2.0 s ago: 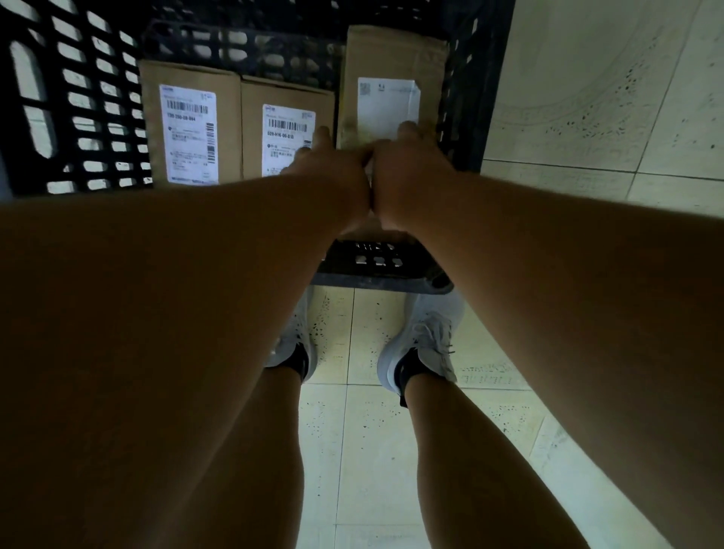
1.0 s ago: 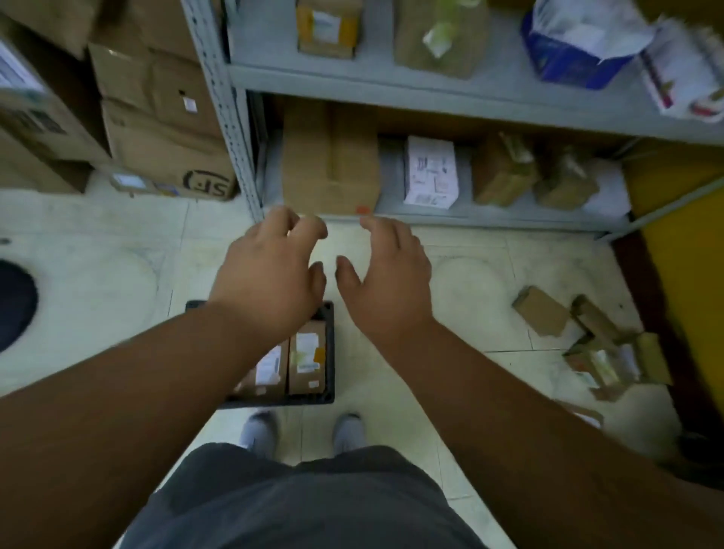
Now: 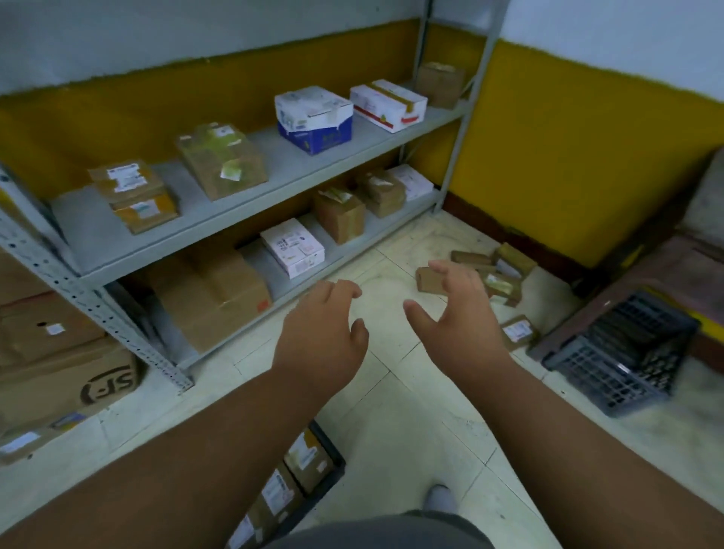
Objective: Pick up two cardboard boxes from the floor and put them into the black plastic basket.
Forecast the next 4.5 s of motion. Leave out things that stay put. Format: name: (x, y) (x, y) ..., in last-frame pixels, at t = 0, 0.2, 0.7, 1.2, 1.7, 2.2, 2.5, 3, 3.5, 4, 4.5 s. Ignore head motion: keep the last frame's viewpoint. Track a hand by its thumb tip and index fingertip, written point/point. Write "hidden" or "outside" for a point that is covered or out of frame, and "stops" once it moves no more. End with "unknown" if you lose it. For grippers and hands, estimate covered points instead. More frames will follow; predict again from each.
flat cardboard box with white label and two red-edged stickers on its right side: (430, 280) (430, 280) (430, 280) (430, 280) (430, 280) (430, 280) (430, 280) (438, 280) (434, 263) (442, 179) (435, 112)
left hand: (360, 314)/(357, 287) (430, 296)/(425, 272) (516, 274)/(508, 250) (478, 193)/(472, 175) (475, 184)/(466, 173) (467, 208)/(458, 204) (445, 244)/(438, 239) (427, 274)/(422, 268) (426, 253)/(421, 263) (446, 157)/(439, 172) (442, 95)/(430, 98)
right hand: (405, 301)/(428, 259) (473, 295)/(496, 260) (555, 258)/(575, 234) (510, 182)/(525, 166) (495, 179)/(506, 171) (472, 209)/(478, 208) (447, 245)/(452, 246) (431, 277)/(436, 289) (439, 253)/(443, 263) (452, 158)/(460, 166) (440, 95)/(448, 100)

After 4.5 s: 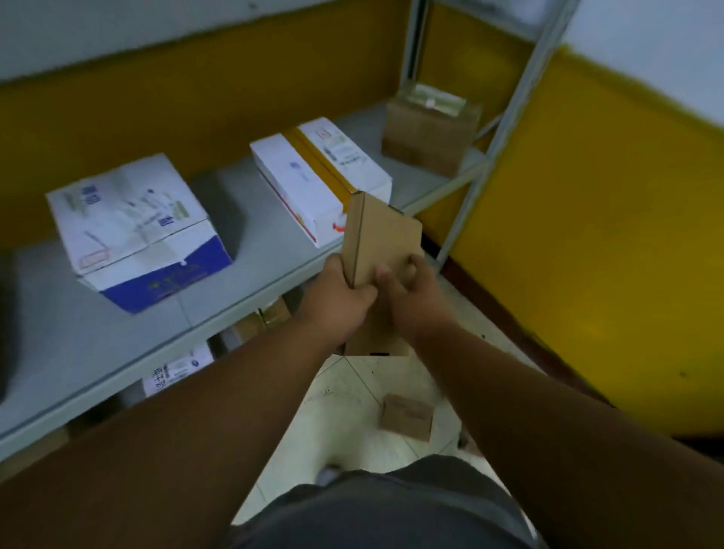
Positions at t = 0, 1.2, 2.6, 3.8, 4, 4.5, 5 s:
flat cardboard box with white label and two red-edged stickers on its right side: (379, 269) outside hidden outside outside outside outside
left hand: (381, 273)/(357, 260) outside unknown
right hand: (380, 265)/(409, 251) outside unknown

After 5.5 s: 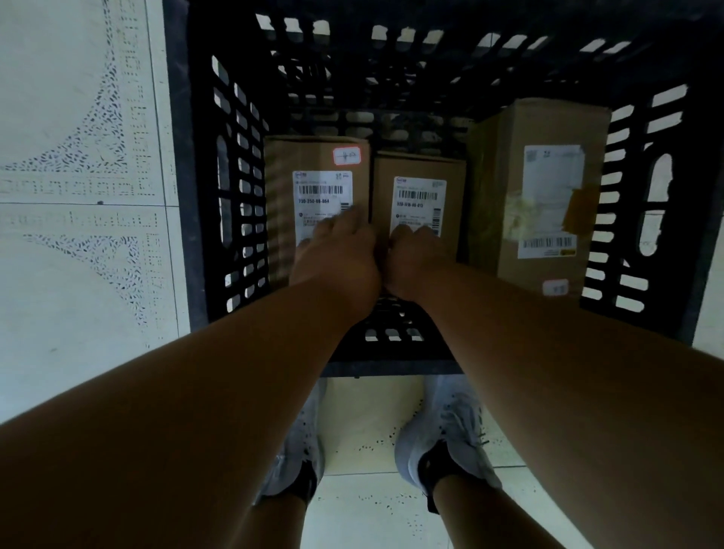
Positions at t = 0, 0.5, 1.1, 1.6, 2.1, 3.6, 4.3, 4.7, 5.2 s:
right hand: (380, 268)/(398, 240) (393, 258)/(401, 215) unknown

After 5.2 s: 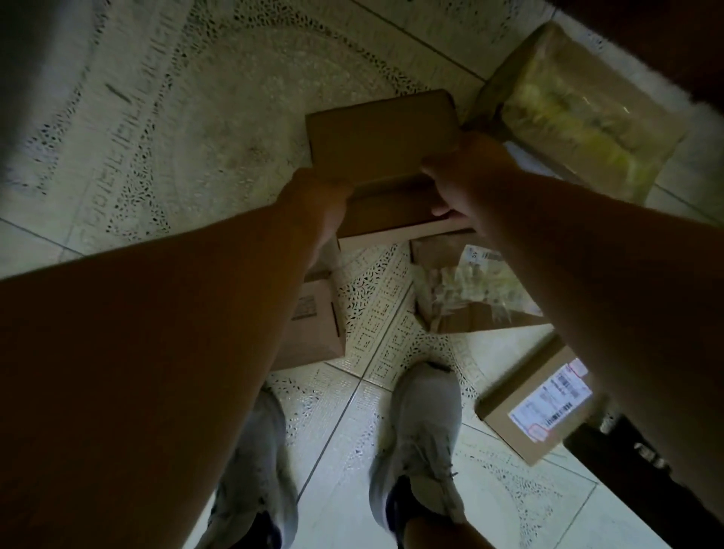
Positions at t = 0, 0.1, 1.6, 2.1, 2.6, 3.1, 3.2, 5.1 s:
flat cardboard box with white label: (384, 140) (383, 139) hidden hidden hidden hidden hidden outside

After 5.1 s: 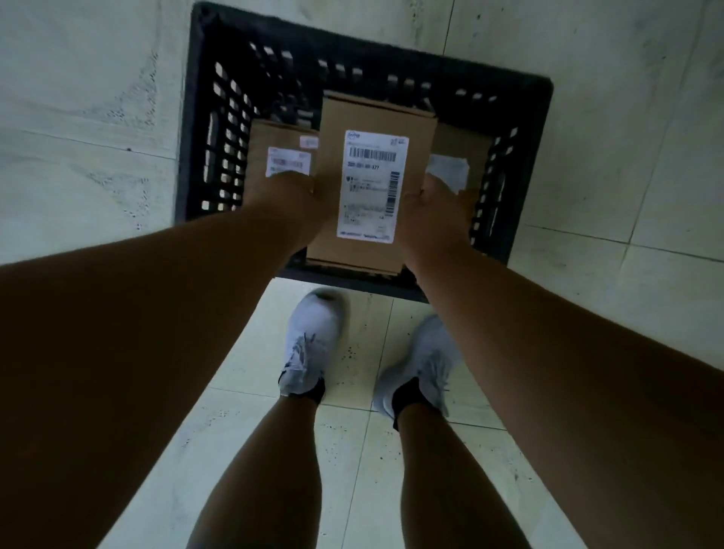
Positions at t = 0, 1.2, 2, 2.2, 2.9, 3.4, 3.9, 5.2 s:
flat cardboard box with white label: (371, 185) (361, 192) (357, 218) (357, 218) (357, 218) hidden hidden hidden
right hand: (414, 191)/(405, 199) (347, 193)/(361, 198) (461, 68)/(461, 52) unknown

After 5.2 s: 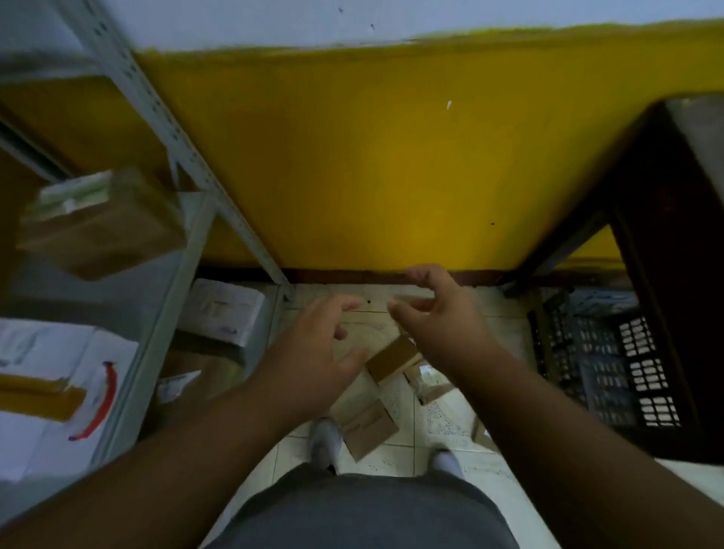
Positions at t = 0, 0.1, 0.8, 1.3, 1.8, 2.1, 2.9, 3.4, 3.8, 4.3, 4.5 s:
flat cardboard box with white label and red-edged stickers at its lower end: (391, 358) (391, 358) (391, 358) (393, 359) (395, 283) (411, 194) (242, 310) outside hidden hidden hidden
left hand: (366, 342)/(365, 296) (355, 323)/(356, 284) (386, 353)/(381, 334) (385, 384)/(382, 359) (400, 321)/(381, 278) (409, 259)/(380, 203) (272, 398)/(237, 384) unknown
right hand: (387, 300)/(403, 267) (377, 300)/(396, 272) (394, 355)/(406, 361) (387, 366)/(389, 372) (387, 303)/(397, 307) (385, 233)/(407, 218) (252, 361)/(249, 301) unknown

